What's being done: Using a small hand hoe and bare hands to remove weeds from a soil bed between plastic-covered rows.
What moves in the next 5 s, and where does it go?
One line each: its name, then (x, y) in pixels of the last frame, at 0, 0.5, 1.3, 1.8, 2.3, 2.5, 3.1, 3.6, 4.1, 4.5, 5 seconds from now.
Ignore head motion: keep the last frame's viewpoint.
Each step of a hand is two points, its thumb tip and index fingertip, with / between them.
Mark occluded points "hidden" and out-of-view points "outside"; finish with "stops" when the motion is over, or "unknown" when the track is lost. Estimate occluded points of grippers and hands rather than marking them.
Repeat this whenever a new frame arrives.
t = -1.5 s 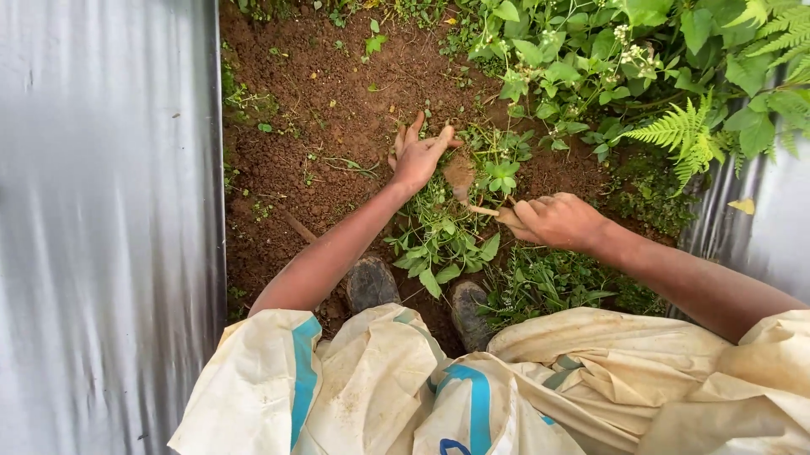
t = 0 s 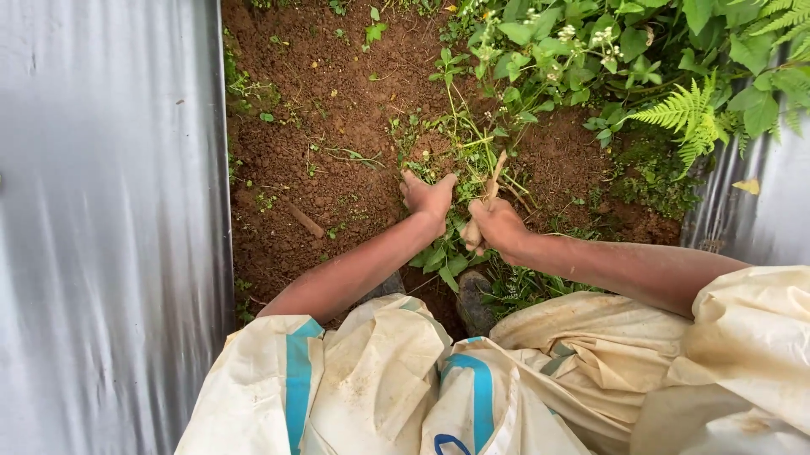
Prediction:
small hand hoe with wooden handle: (486, 202) (473, 208) (497, 290) (619, 377) (622, 346) (613, 333) (622, 362) (624, 371) (609, 357) (596, 361) (602, 377)
bunch of leafy uprooted weeds: (458, 196) (457, 174) (472, 233) (579, 322) (543, 323) stops
small thin weed sprigs: hidden hidden hidden (418, 178) (418, 178) (418, 178) (427, 173) (434, 169) (434, 162) (431, 140) (428, 114)
left hand: (455, 175)/(406, 171) (449, 175)/(398, 175) (466, 245)/(400, 244) (583, 327)/(521, 303) (551, 322)/(497, 291) (570, 317)/(531, 275) (453, 198)/(476, 179) (431, 161)/(422, 170) (426, 160)/(423, 160) (452, 178)/(441, 169) (405, 122)/(412, 126)
right hand: (472, 203)/(467, 236) (453, 215)/(443, 253) (472, 300)/(462, 344) (587, 375)/(583, 405) (606, 368)/(623, 378) (601, 357)/(612, 362) (605, 383)/(614, 400) (609, 394)/(618, 396) (595, 380)/(606, 392) (583, 392)/(599, 392) (590, 403)/(605, 422)

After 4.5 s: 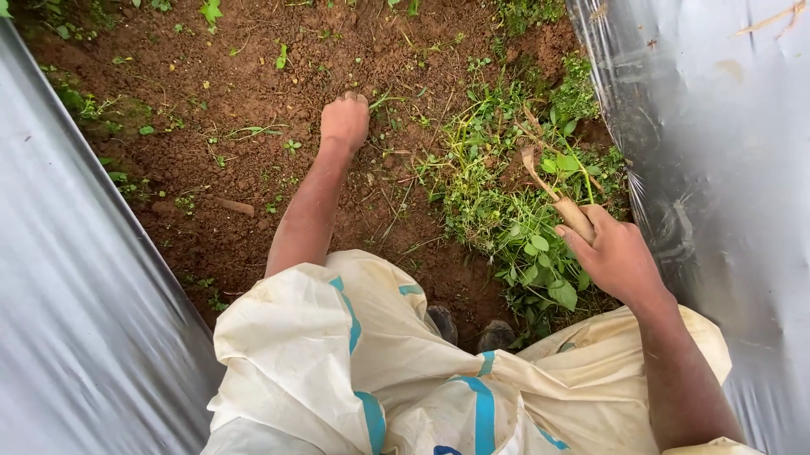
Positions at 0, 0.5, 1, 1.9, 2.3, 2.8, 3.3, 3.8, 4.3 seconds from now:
small hand hoe with wooden handle: (561, 202) (574, 215) (593, 208) (570, 190) (548, 229) (530, 236) (571, 246) (535, 255) (531, 258)
bunch of leafy uprooted weeds: (502, 197) (502, 197) (502, 197) (519, 209) (513, 217) (501, 228) (501, 230) (483, 246) (492, 250)
small thin weed sprigs: (311, 81) (300, 60) (484, 184) hidden hidden hidden hidden hidden hidden
left hand: (368, 112)/(356, 110) (292, 81)/(299, 82) (475, 190)/(473, 178) (491, 255)/(473, 178) (469, 255)/(484, 207) (451, 221)/(493, 176) (456, 232)/(482, 182) (437, 256)/(444, 216) (440, 249)/(487, 239)
right hand: (559, 237)/(579, 231) (572, 245)/(596, 256) (586, 237)/(610, 251) (559, 200)/(557, 211) (536, 239)/(526, 250) (518, 246)/(513, 259) (562, 251)/(552, 265) (539, 260)/(523, 277) (535, 259)/(515, 273)

